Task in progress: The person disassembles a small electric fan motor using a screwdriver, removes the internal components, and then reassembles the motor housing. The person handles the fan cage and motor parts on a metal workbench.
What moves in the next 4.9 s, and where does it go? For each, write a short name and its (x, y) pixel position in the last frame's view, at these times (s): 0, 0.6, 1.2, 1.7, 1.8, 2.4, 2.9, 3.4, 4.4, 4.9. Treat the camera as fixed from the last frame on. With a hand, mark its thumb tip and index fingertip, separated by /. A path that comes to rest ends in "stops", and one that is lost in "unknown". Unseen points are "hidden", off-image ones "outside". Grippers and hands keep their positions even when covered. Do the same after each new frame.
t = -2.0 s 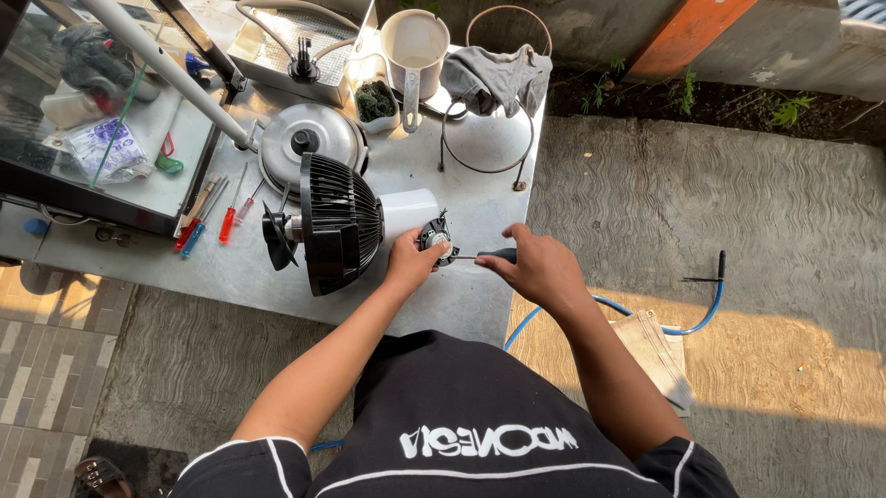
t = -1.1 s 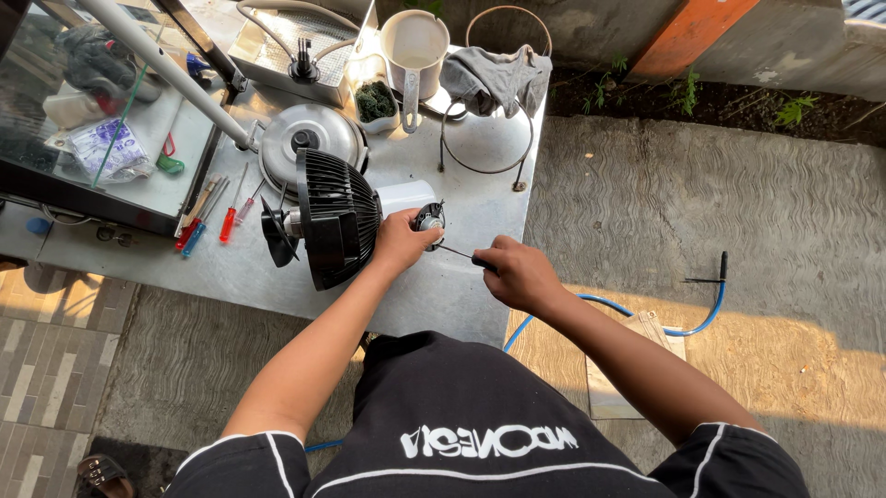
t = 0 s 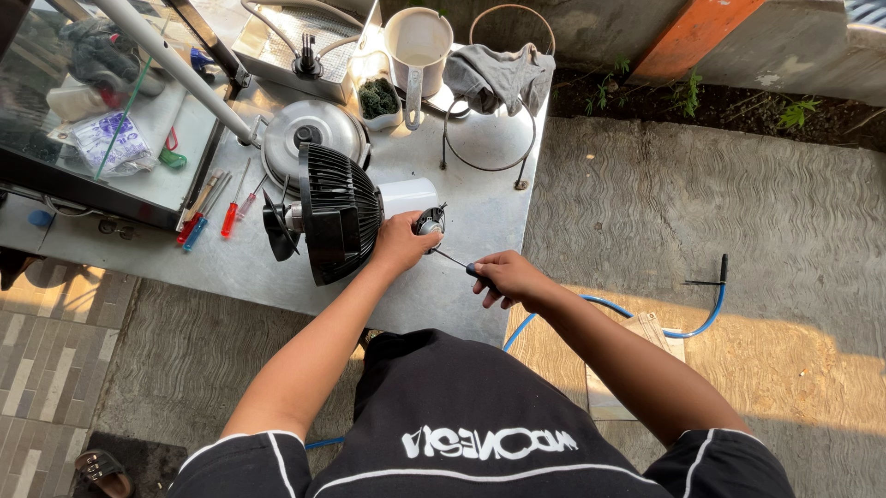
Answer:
dark blue-handled screwdriver: (473, 273) (472, 260) (468, 262) (469, 269) (468, 271) (488, 271) (479, 235) (469, 232) (440, 261) (440, 261)
black motor cover with small silver motor: (429, 227) (430, 225) (432, 229) (429, 230) (430, 229) (429, 250) (431, 260) (432, 260) (397, 281) (397, 281)
small fan with black cage and white housing: (346, 213) (346, 213) (346, 213) (346, 213) (346, 213) (347, 226) (350, 236) (328, 251) stops
left hand: (439, 236)/(431, 234) (439, 231)/(432, 229) (441, 235)/(434, 233) (438, 236)/(429, 231) (439, 238)/(429, 229) (439, 257)/(425, 249) (436, 261)/(423, 253) (421, 255)/(425, 248) (138, 299)/(147, 302) (48, 324)/(57, 325)
right hand: (477, 267)/(473, 271) (482, 268)/(474, 254) (487, 272)/(468, 257) (473, 274)/(461, 261) (470, 276)/(459, 264) (501, 284)/(485, 264) (484, 258)/(485, 233) (474, 241)/(476, 231) (204, 266)/(204, 263) (115, 287)/(117, 284)

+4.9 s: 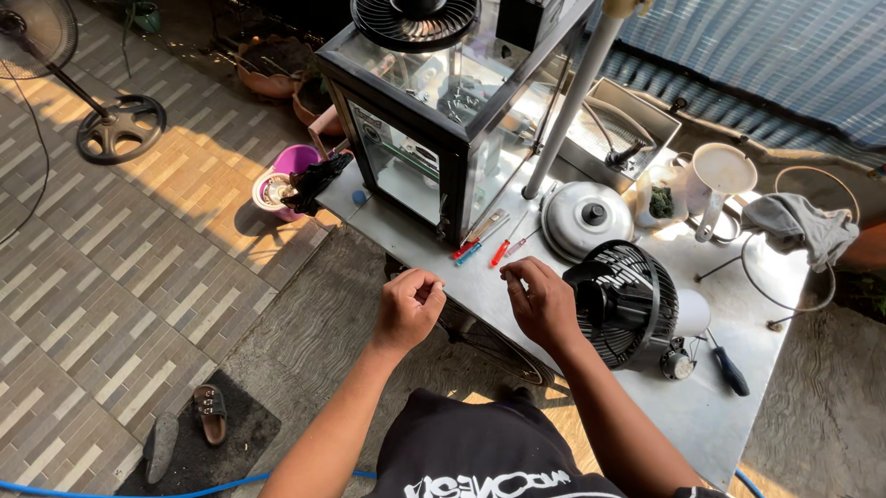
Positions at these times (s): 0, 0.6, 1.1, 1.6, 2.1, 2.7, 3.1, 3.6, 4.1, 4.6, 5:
small metal screw: hidden hidden hidden hidden (450, 92) (478, 103) (494, 152) (484, 226) (494, 230) (416, 109) (422, 83)
left hand: (438, 283)/(437, 287) (427, 216)/(428, 204) (420, 121)/(420, 108) (411, 93)/(427, 77) (410, 88)/(428, 74) (412, 99)/(419, 94) (410, 158)/(410, 148) (474, 219)/(488, 225) (485, 229)/(488, 235) (411, 112)/(410, 107) (416, 90)/(415, 85)
right hand: (508, 277)/(507, 274) (501, 207)/(497, 203) (496, 140)/(496, 130) (459, 100)/(455, 80) (449, 102)/(449, 86) (474, 113)/(479, 100) (489, 162)/(495, 150) (481, 239)/(487, 229) (494, 244)/(498, 228) (469, 117)/(473, 96) (458, 116)/(461, 104)

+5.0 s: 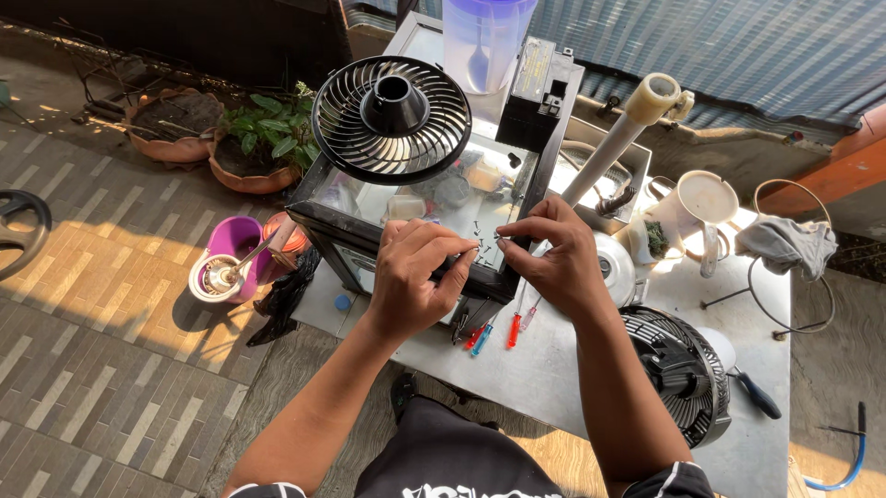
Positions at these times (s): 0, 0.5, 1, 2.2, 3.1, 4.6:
small metal screw: (478, 245) (470, 245) (494, 258) hidden hidden hidden
left hand: (471, 252)/(470, 249) (456, 247)/(463, 242) (479, 258)/(489, 258) (474, 230)/(471, 229) (605, 388)/(603, 378) outside/(882, 450)
right hand: (503, 247)/(502, 231) (532, 250)/(540, 246) (515, 271)/(521, 254) (533, 252)/(535, 234) (617, 376)/(618, 362) outside

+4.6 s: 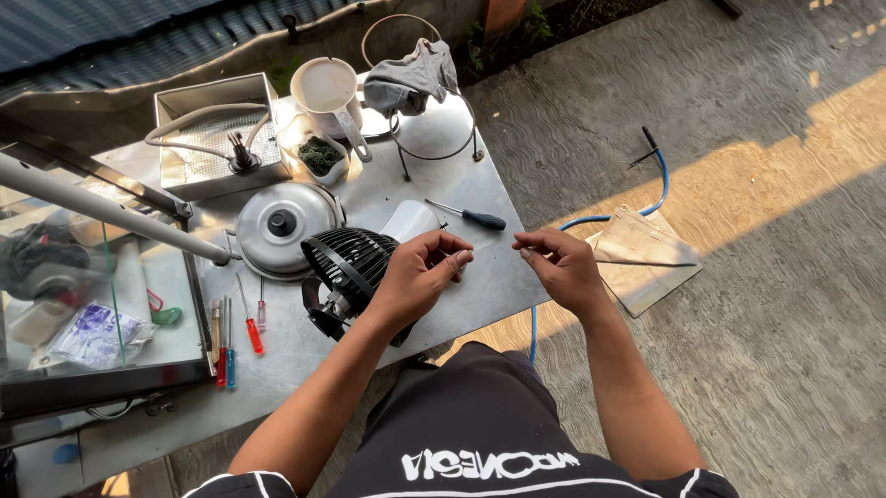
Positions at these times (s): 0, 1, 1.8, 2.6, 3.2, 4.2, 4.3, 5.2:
dark blue-handled screwdriver: (468, 216) (459, 187) (490, 183) (502, 200) (488, 179) (463, 191) (461, 193) (460, 185)
left hand: (466, 256)/(469, 253) (445, 250)/(449, 253) (439, 241)/(442, 237) (441, 242)/(444, 237) (440, 261)/(422, 261) (444, 239)/(436, 248) (442, 239)/(433, 248) (451, 233)/(436, 247)
right hand: (523, 252)/(516, 238) (472, 188)/(469, 179) (504, 165)/(498, 164) (517, 191)/(509, 183) (501, 171)/(490, 168) (475, 188)/(461, 184) (473, 189)/(460, 186) (471, 177)/(468, 167)

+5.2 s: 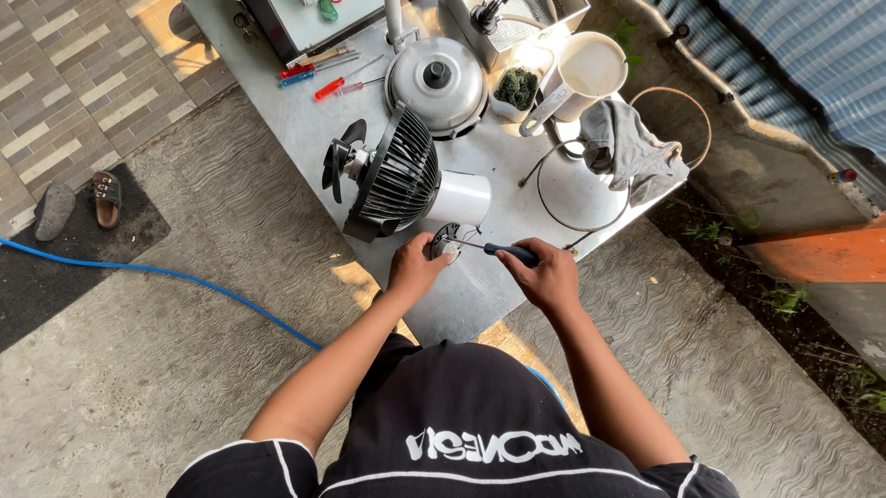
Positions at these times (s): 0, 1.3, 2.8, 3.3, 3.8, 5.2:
dark blue-handled screwdriver: (496, 250) (486, 262) (482, 249) (482, 257) (483, 257) (486, 265)
small fan with black cage and white housing: (401, 177) (401, 177) (401, 154) stops
left hand: (451, 258)/(436, 247) (446, 246)/(437, 231) (438, 243)/(430, 227) (439, 238)/(431, 221) (440, 240)/(432, 227) (438, 247)/(429, 233)
right hand: (500, 255)/(514, 252) (489, 274)/(482, 254) (497, 266)/(482, 242) (482, 266)/(478, 251) (480, 265)/(475, 240) (497, 277)/(488, 251)

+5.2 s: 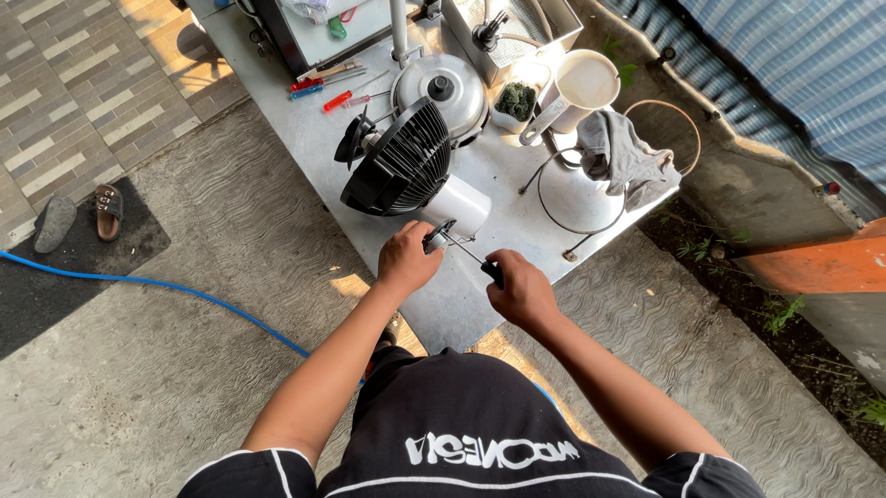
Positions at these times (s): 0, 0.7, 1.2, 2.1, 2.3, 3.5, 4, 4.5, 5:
dark blue-handled screwdriver: (486, 267) (478, 269) (481, 263) (487, 258) (488, 261) (480, 252) (478, 254) (475, 261) (512, 259)
left hand: (440, 250)/(431, 236) (438, 247)/(429, 235) (442, 249)/(432, 234) (441, 241)/(434, 229) (444, 245)/(435, 228) (444, 243)/(436, 206) (444, 242)/(441, 215) (441, 250)/(439, 223) (440, 255)/(436, 231)
right hand: (497, 279)/(488, 253) (472, 284)/(472, 261) (478, 272)/(475, 262) (485, 262)/(479, 250) (489, 272)/(484, 258) (485, 269)/(477, 249) (478, 270)/(473, 248) (471, 270)/(466, 253) (506, 272)/(508, 248)

